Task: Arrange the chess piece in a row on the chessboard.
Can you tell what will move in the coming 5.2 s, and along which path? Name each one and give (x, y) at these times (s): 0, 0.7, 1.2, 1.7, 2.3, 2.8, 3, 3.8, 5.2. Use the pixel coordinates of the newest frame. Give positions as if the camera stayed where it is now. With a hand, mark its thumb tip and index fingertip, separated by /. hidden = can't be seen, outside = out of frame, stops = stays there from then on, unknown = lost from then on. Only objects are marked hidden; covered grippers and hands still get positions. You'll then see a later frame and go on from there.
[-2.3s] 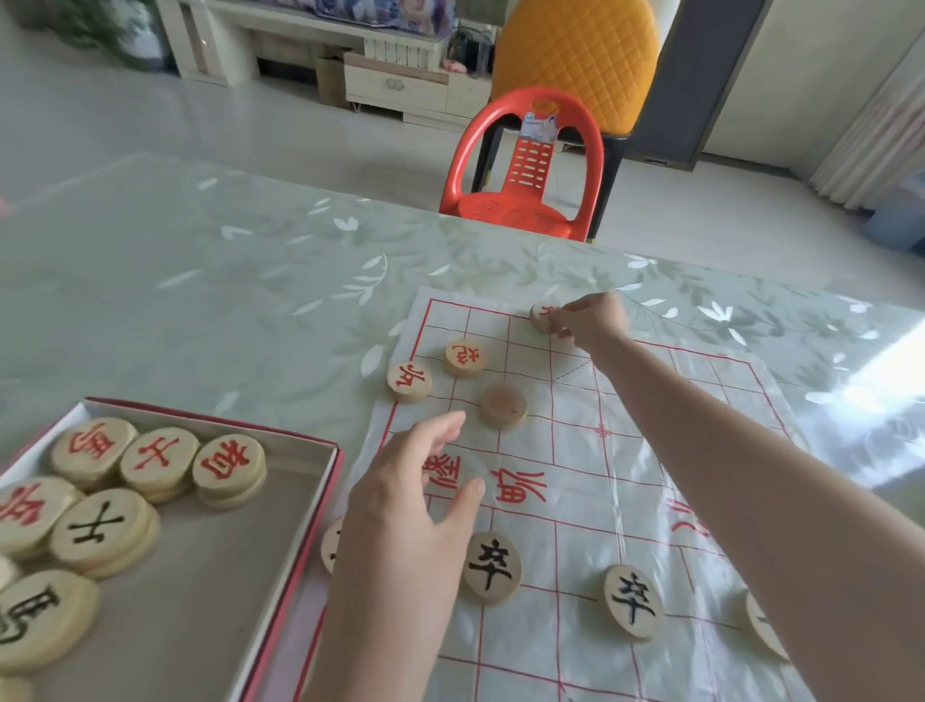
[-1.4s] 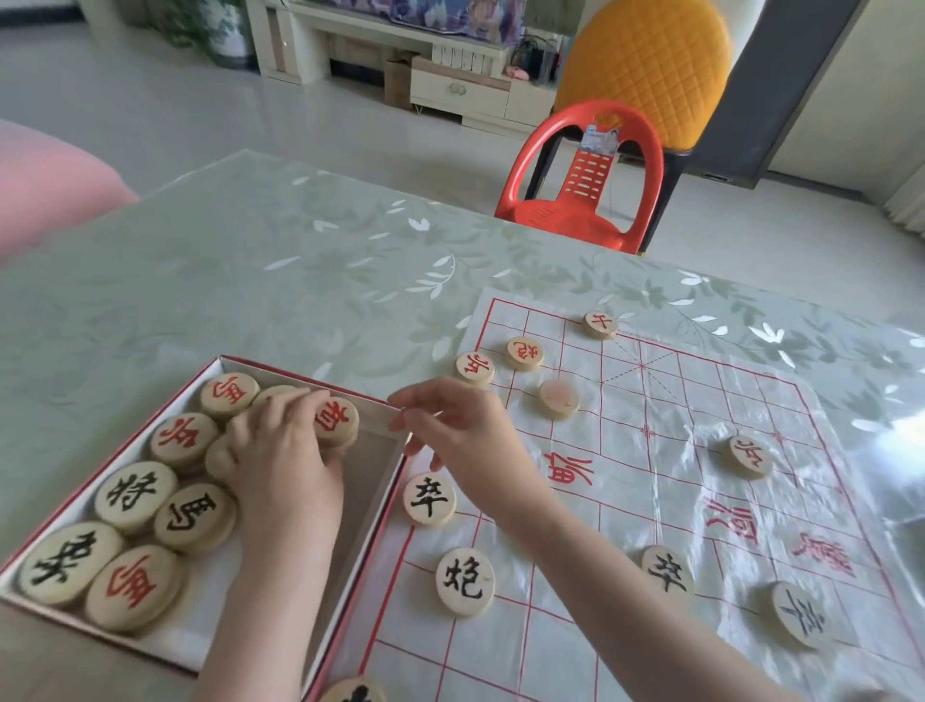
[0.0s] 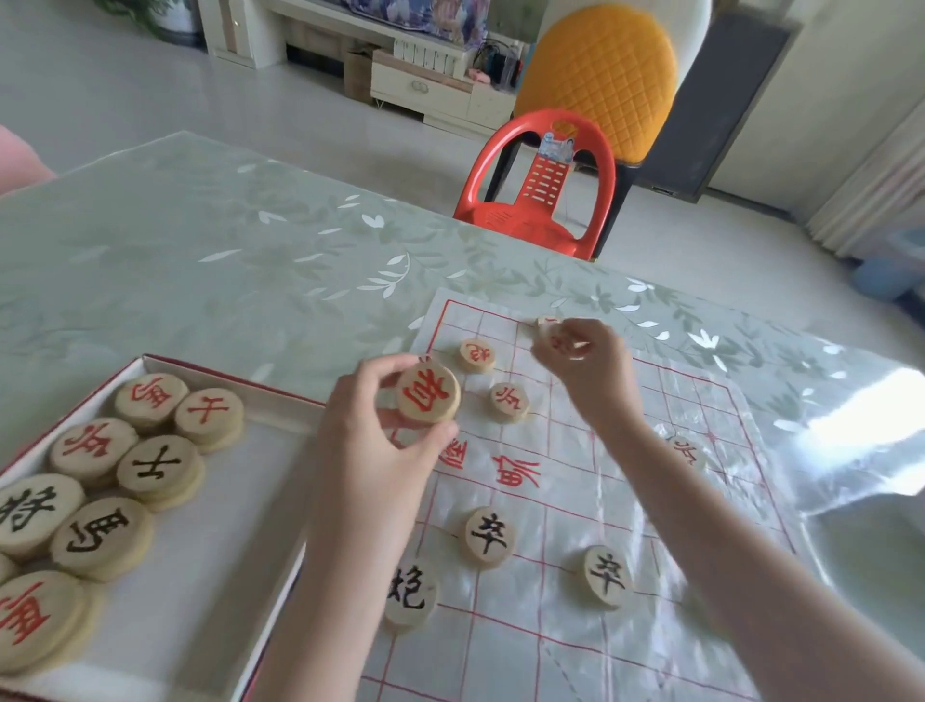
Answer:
red 帅 general piece: (567, 342) (594, 339) stops
red 相 elephant piece: (428, 392) (483, 401) (514, 338) (521, 320) stops
red 士 advisor piece: (208, 412) (208, 412) (208, 412) (208, 412) (208, 412) (217, 415) (148, 365) (195, 355) (577, 420)
red 相 elephant piece: hidden hidden hidden hidden hidden hidden (211, 422) (266, 390) (666, 363)
left hand: (456, 429)/(425, 365) (506, 437)/(479, 372) (486, 428)/(458, 361) (436, 418)/(444, 376) (248, 437)/(236, 384) (237, 441)/(196, 397) (196, 390)/(114, 346) (250, 379)/(176, 324) (596, 462)/(568, 403)
right hand: (530, 345)/(550, 345) (582, 323)/(593, 309) (509, 323)/(506, 319) (528, 303)/(519, 304) (387, 389)/(364, 389) (346, 416)/(318, 421) (339, 416)/(308, 418) (243, 416)/(262, 353) (655, 360)/(678, 343)

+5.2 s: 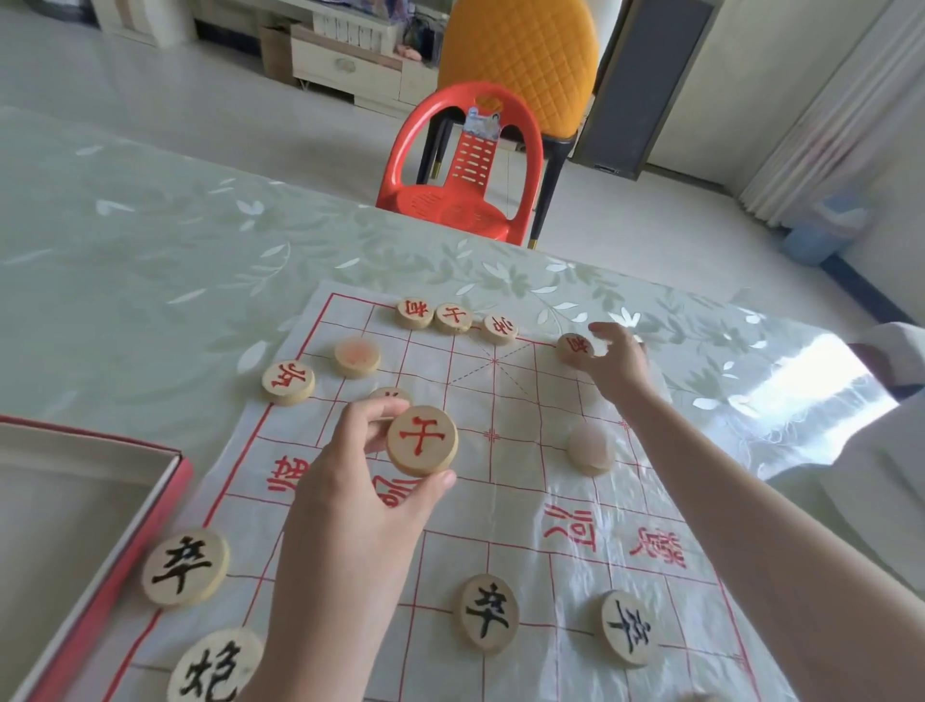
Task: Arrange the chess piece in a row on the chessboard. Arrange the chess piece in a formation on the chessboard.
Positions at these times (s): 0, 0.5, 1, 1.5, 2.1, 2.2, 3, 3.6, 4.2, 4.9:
red 士 advisor piece: (422, 439) (462, 388) (537, 333) stops
black 士 advisor piece: hidden hidden hidden hidden outside outside outside (82, 457) (306, 482) outside
red 兵 soldier piece: hidden hidden hidden hidden hidden hidden outside (289, 502) (488, 423) (484, 431)
left hand: (459, 484)/(420, 416) (450, 483)/(407, 403) (412, 467)/(396, 408) (253, 442)/(253, 395) outside outside outside (148, 497)/(109, 397) (347, 525)/(326, 434) outside/(340, 686)
right hand: (564, 346)/(589, 326) (470, 385)/(464, 375) (553, 329)/(550, 346) (480, 342)/(466, 332) (188, 493)/(133, 493) (178, 511)/(121, 511) outside (253, 553)/(278, 465) (471, 434)/(491, 392) outside/(438, 682)

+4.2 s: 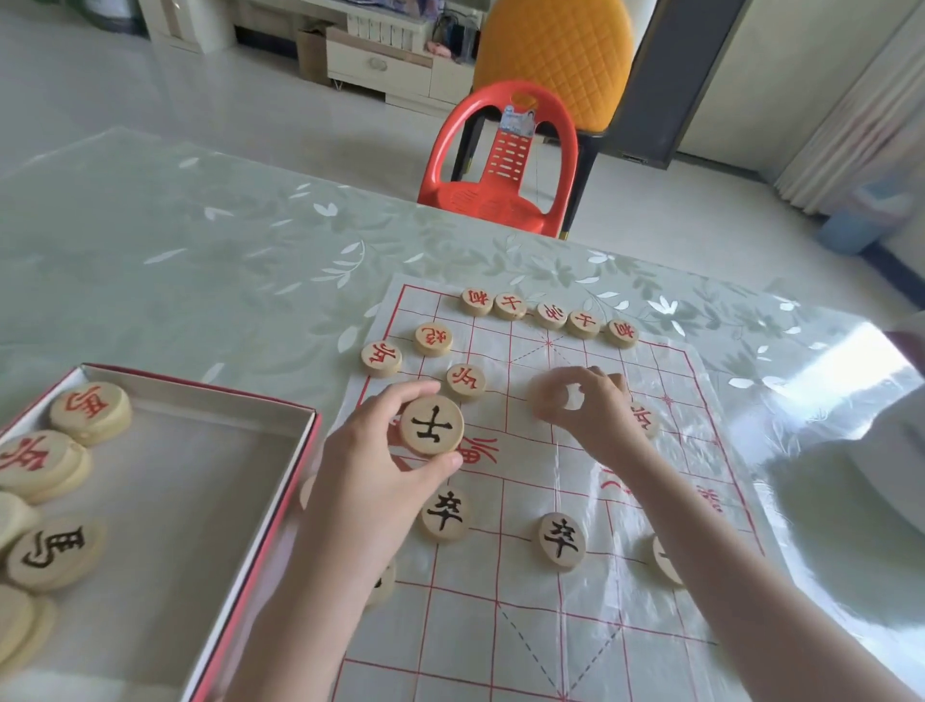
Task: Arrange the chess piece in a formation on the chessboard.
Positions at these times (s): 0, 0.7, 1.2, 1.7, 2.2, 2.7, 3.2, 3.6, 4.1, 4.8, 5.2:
black 士 advisor piece: (432, 426) (457, 590) outside outside outside stops
red 馬 horse piece: outside outside outside outside outside outside outside outside (321, 584) (659, 356) (661, 337)
red 車 chariot piece: hidden hidden hidden hidden hidden outside outside (19, 616) (477, 566) (707, 362) (698, 348)
left hand: (463, 459)/(446, 390) (499, 642)/(481, 557) outside outside/(509, 669) (2, 672)/outside outside outside outside (376, 617)/(338, 503) (673, 369)/(660, 322) (674, 342)/(665, 306)
right hand: (535, 403)/(549, 369) (558, 591)/(540, 570) (609, 701)/(579, 673) (580, 691)/(549, 670) (341, 667)/(300, 649) (258, 667)/(215, 655) (23, 623)/outside outside/(46, 546) (457, 602)/(478, 514) (693, 375)/(716, 346) (690, 362)/(703, 340)

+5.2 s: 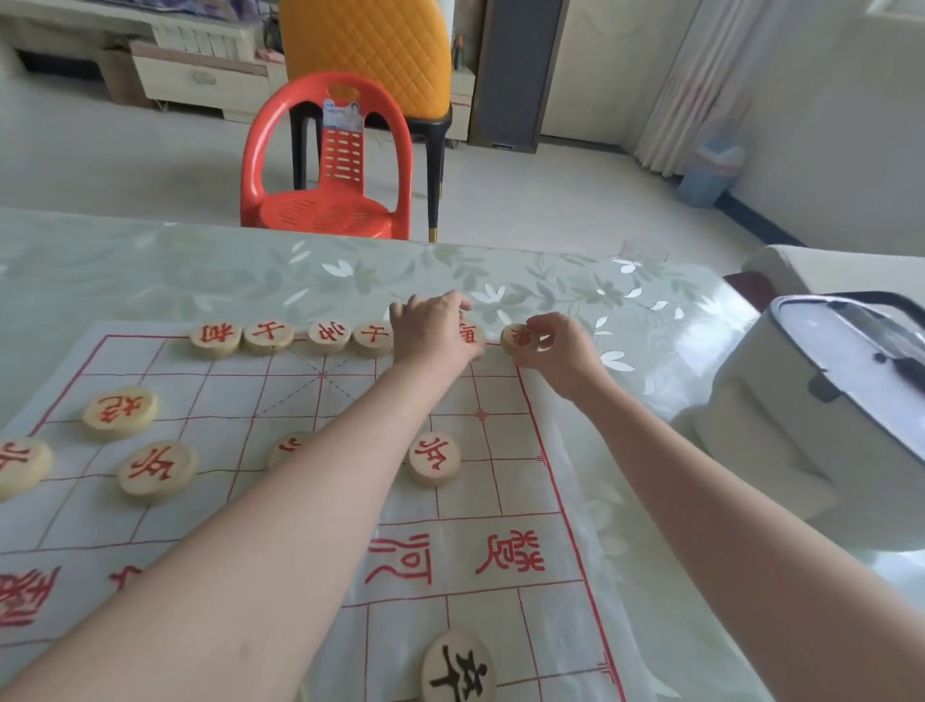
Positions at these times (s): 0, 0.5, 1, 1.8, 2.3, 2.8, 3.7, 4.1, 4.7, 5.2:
left hand: (484, 339)/(469, 297) (489, 344)/(478, 298) outside outside unknown
right hand: (513, 357)/(527, 327) (501, 349)/(517, 316) (216, 484)/(193, 443) outside outside outside outside outside outside unknown

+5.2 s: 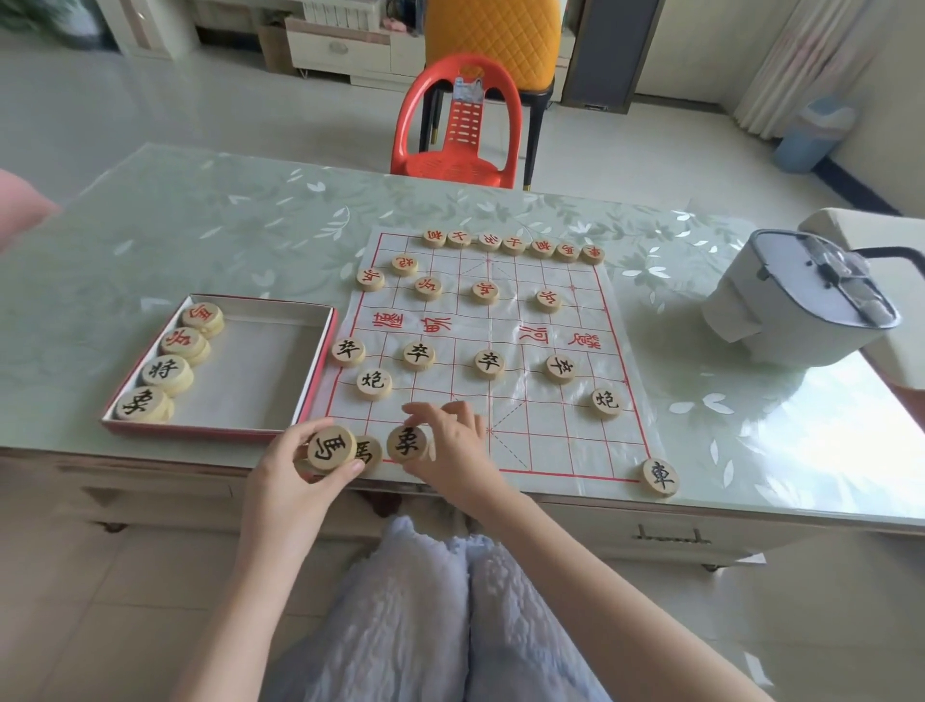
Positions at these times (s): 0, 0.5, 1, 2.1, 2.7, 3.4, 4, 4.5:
black 馬 horse piece: (331, 447) (345, 455) (520, 457) (617, 469) stops
black 象 elephant piece: (142, 404) (142, 404) (142, 404) (142, 404) (142, 404) (147, 398) (96, 410) (116, 403)
black 士 advisor piece: hidden hidden hidden hidden hidden hidden (154, 405) (202, 372)
left hand: (361, 466)/(341, 427) (374, 471)/(353, 428) (544, 483)/(529, 434) (618, 478)/(596, 422) (221, 427)/(214, 399) (155, 401)/(134, 372) (135, 413)/(93, 378) (156, 417)/(116, 370)
right hand: (402, 452)/(407, 398) (399, 465)/(403, 407) (589, 451)/(579, 418) (627, 451)/(616, 421) (422, 414)/(413, 386) (311, 415)/(293, 392) (154, 403)/(176, 407) (216, 375)/(210, 355)

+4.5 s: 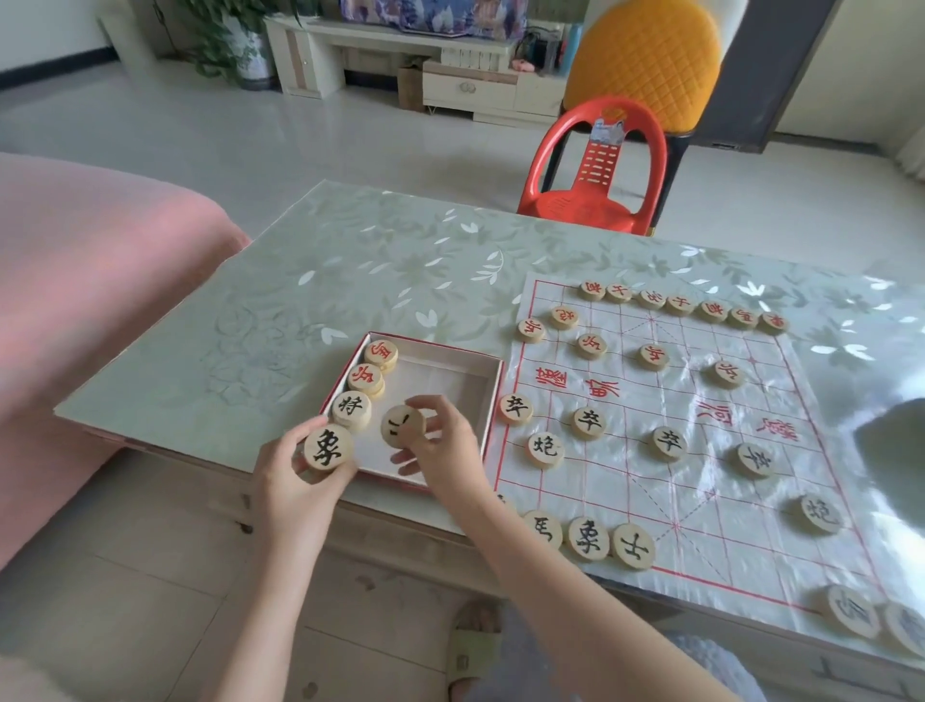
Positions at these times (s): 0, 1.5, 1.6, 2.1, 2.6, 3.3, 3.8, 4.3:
black 象 elephant piece: (327, 447) (709, 560) (749, 569) (793, 594) (814, 604) (804, 601) stops
black 士 advisor piece: (402, 426) (738, 585) stops
black 将 general piece: (351, 407) (351, 407) (351, 407) (351, 407) (351, 407) (351, 407) (355, 409) (319, 425)
left hand: (357, 465)/(335, 417) (741, 593)/(724, 531) (785, 604)/(759, 539) (844, 630)/(796, 561) (885, 651)/(792, 559) (411, 458)/(404, 433) (362, 425)/(350, 389) (345, 440)/(319, 393)
right hand: (412, 429)/(407, 408) (859, 578)/(836, 561) (888, 590)/(868, 571) (897, 607)/(874, 582) (871, 607)/(857, 587) (634, 480)/(615, 467) (553, 454)/(534, 445) (357, 422)/(360, 391)

